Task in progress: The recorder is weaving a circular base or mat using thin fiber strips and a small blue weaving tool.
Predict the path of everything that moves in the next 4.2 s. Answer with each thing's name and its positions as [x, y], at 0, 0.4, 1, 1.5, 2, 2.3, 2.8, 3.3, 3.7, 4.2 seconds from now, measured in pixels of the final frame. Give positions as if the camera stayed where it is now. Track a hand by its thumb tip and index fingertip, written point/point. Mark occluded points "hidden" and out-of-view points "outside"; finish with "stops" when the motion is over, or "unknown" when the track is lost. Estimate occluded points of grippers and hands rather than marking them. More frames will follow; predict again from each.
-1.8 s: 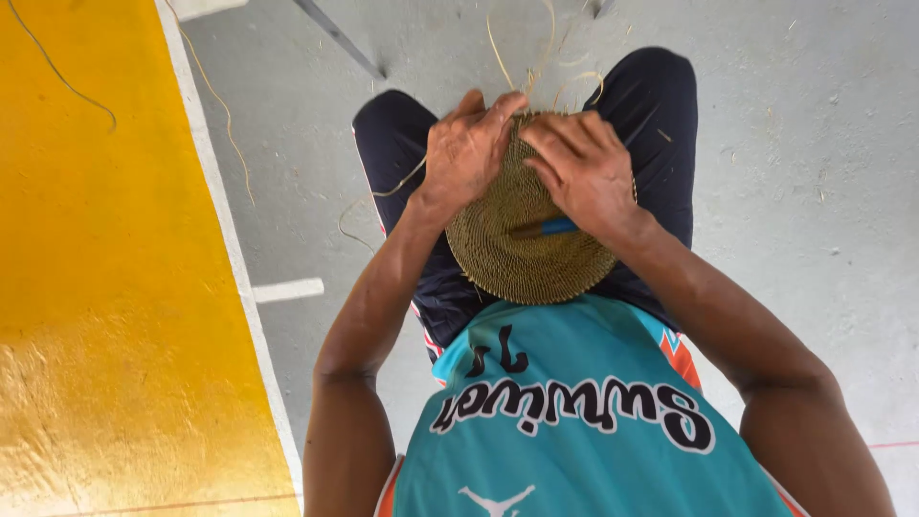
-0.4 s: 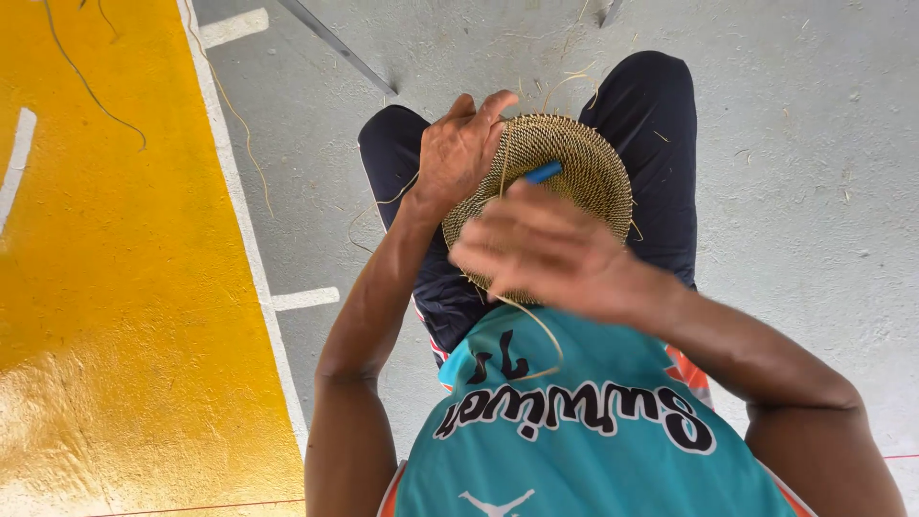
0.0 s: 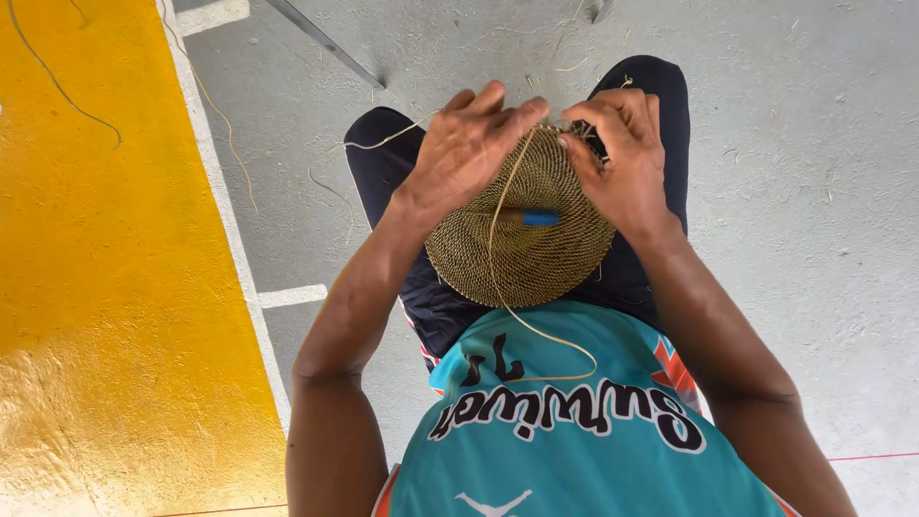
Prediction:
pale fiber weaving strip: [498, 280] [500, 285] [622, 78] [639, 115] [545, 202] [592, 211] [610, 176] [623, 150] [601, 129] [567, 51]
darker thin fiber strip: [366, 145] [376, 155] [369, 177] [377, 183] [370, 184] [371, 188] [372, 189] [366, 187] [367, 194] [371, 197]
left hand: [520, 124]/[537, 101] [529, 139]/[526, 125] [538, 141]/[535, 128] [503, 134]/[510, 122] [506, 130]/[504, 118] [508, 131]/[503, 121] [506, 133]/[504, 119] [507, 133]/[504, 118] [509, 133]/[502, 121] [503, 127]/[498, 119]
right hand: [560, 138]/[569, 114] [556, 143]/[562, 127] [560, 137]/[561, 140] outside [532, 94]/[536, 86] [543, 85]/[555, 79] [533, 103]/[540, 86] [521, 110]/[517, 77] [516, 112]/[511, 67] [518, 144]/[520, 130]

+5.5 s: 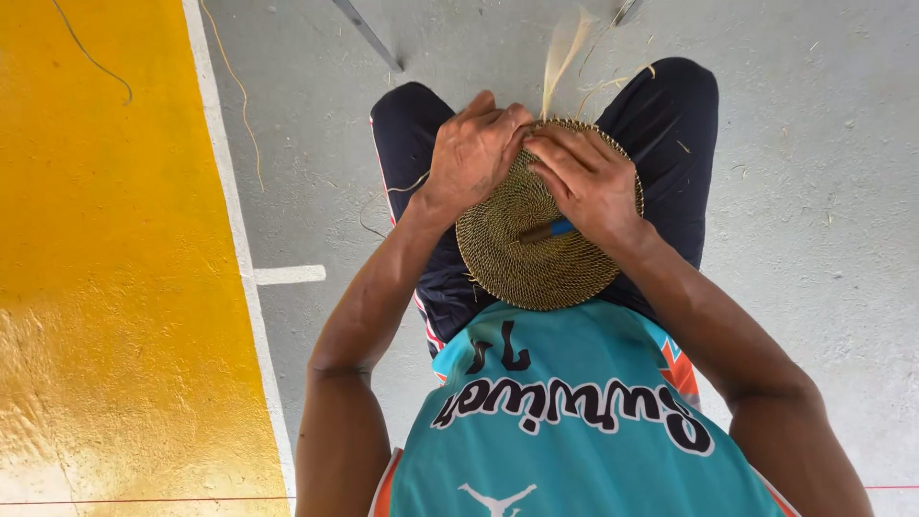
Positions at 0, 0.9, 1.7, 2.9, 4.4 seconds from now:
pale fiber weaving strip: [563, 50] [607, 171] [706, 81] [602, 174] [565, 73]
darker thin fiber strip: [398, 190] [386, 189] [403, 188] [374, 183] [376, 183]
right hand: [531, 162]/[536, 140] [529, 175]/[532, 143] [827, 56]/[818, 44] [549, 75]/[562, 68] [531, 154]/[529, 143]

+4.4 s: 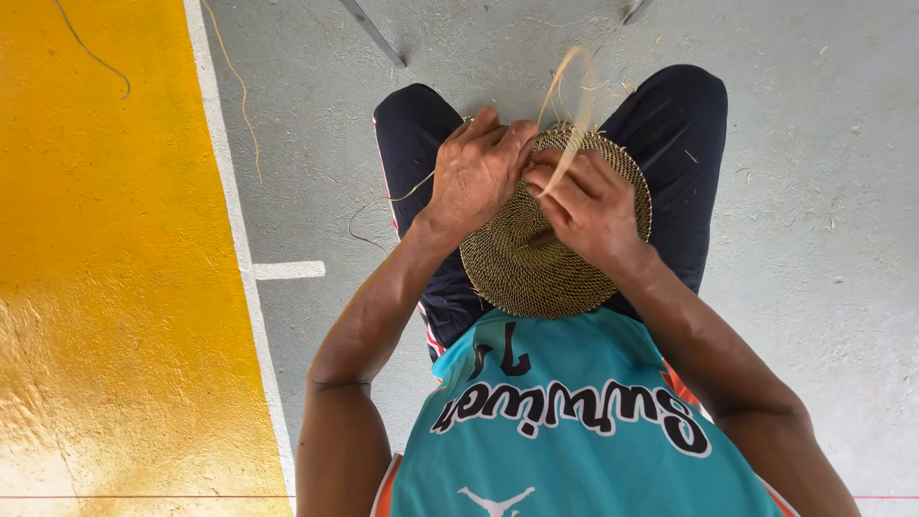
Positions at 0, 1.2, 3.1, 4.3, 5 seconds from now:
pale fiber weaving strip: [583, 93] [521, 56] [542, 117] [556, 95] [602, 86]
darker thin fiber strip: [388, 200] [388, 210] [397, 218] [387, 198] [357, 234]
wooden-handled knife: hidden hidden hidden [574, 223] [539, 259]
left hand: [531, 146]/[528, 133] [523, 150]/[537, 119] [524, 159]/[534, 128] [530, 142]/[550, 108] [530, 167]/[512, 150]
right hand: [546, 174]/[544, 164] [538, 149]/[543, 139] unknown

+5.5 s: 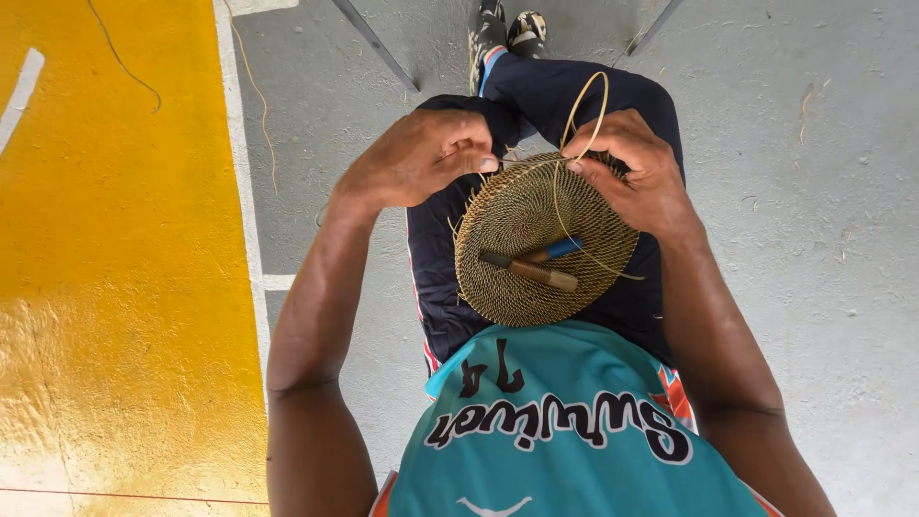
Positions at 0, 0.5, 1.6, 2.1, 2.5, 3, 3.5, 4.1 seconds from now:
round woven fiber basket: [547, 238] [537, 234] [526, 229] [528, 227] [537, 230] [531, 220] [527, 226] [526, 231]
pale fiber weaving strip: [602, 93] [583, 81] [583, 82] [598, 83] [623, 94] [606, 93] [598, 101] [569, 79]
darker thin fiber strip: [495, 161] [308, 254] [238, 323] [352, 248] [367, 290] [374, 242] [365, 236] [365, 230]
left hand: [500, 162]/[480, 156] [490, 166]/[461, 180] [522, 151]/[490, 139] [513, 155]/[492, 150] [511, 191]/[493, 187] [516, 165]/[497, 145] [519, 150]/[511, 142] [513, 149]/[510, 138]
right hand: [567, 165]/[568, 149] [553, 160]/[545, 146] [552, 148]/[542, 133] [555, 161]/[556, 142] [546, 156]/[559, 150] [554, 153]/[563, 136] [550, 154]/[559, 144] [524, 157]/[525, 149]

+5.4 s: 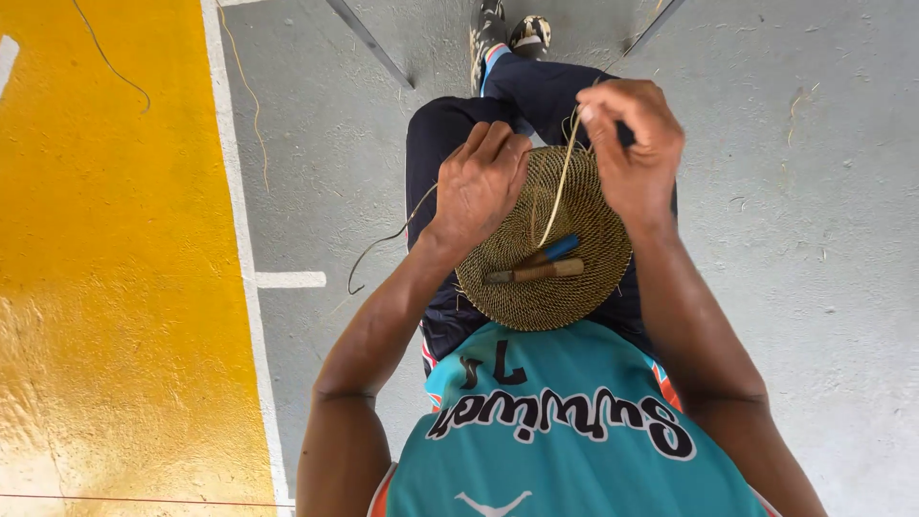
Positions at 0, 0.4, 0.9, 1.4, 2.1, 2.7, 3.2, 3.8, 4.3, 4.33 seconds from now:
round woven fiber basket: [544, 237] [536, 229] [540, 235] [539, 234] [546, 235] [554, 236] [548, 216] [548, 236] [539, 219] [541, 220]
pale fiber weaving strip: [560, 194] [607, 209] [620, 165] [581, 110] [568, 96] [575, 106] [511, 296] [592, 224] [612, 231] [608, 214]
darker thin fiber strip: [385, 238] [388, 225] [384, 227] [383, 225] [386, 224] [393, 223] [388, 217] [381, 227] [382, 204] [384, 205]
left hand: [523, 149]/[517, 149] [524, 147]/[517, 141] [527, 151]/[519, 144] [523, 149]/[518, 146] [531, 144]/[519, 147] [531, 143]/[522, 143] [527, 135]/[515, 136] [524, 149]/[522, 145] [524, 121]/[521, 119] [528, 125]/[524, 123]
right hand: [591, 101]/[592, 93] [556, 116]/[560, 108] [548, 132]/[546, 133] [557, 159]/[560, 140] [521, 227]/[535, 215] [534, 217]/[545, 177] [457, 385]/[458, 374] [644, 65]/[626, 72] [610, 72]/[616, 55] [608, 73]/[604, 53]

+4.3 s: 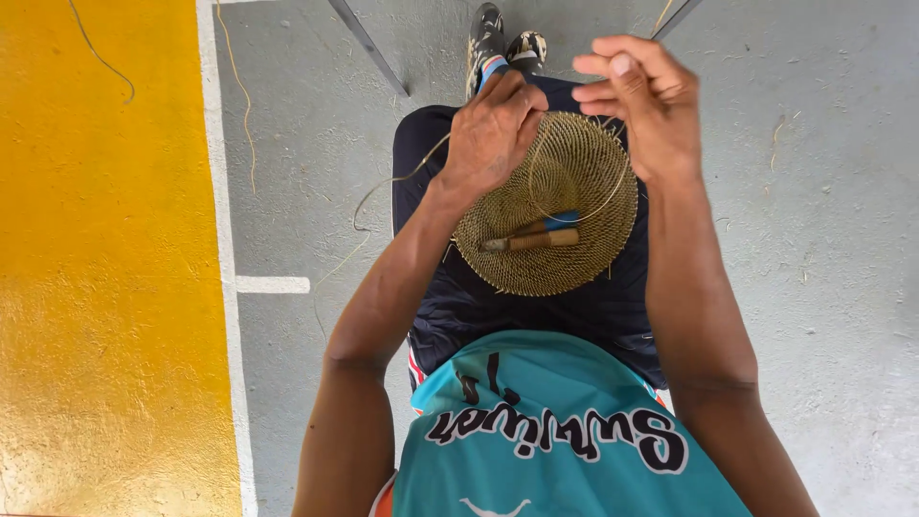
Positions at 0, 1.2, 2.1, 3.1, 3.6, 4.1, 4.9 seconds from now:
pale fiber weaving strip: [612, 194] [612, 102] [598, 11] [535, 139] [581, 229] [599, 149] [613, 103]
darker thin fiber strip: [391, 180] [386, 178] [385, 171] [390, 171] [373, 169] [393, 179] [383, 183]
left hand: [537, 108]/[533, 106] [538, 110]/[532, 106] [537, 97]/[537, 94] [538, 101]/[549, 81] [534, 95]/[547, 56] [524, 108]/[529, 74] [530, 109]/[539, 89]
right hand: [618, 55]/[615, 38] [559, 86]/[563, 71] [564, 65]/[566, 65] [523, 206]/[519, 209] [611, 137]/[611, 120] [557, 77]/[564, 68] [548, 90]/[548, 96]

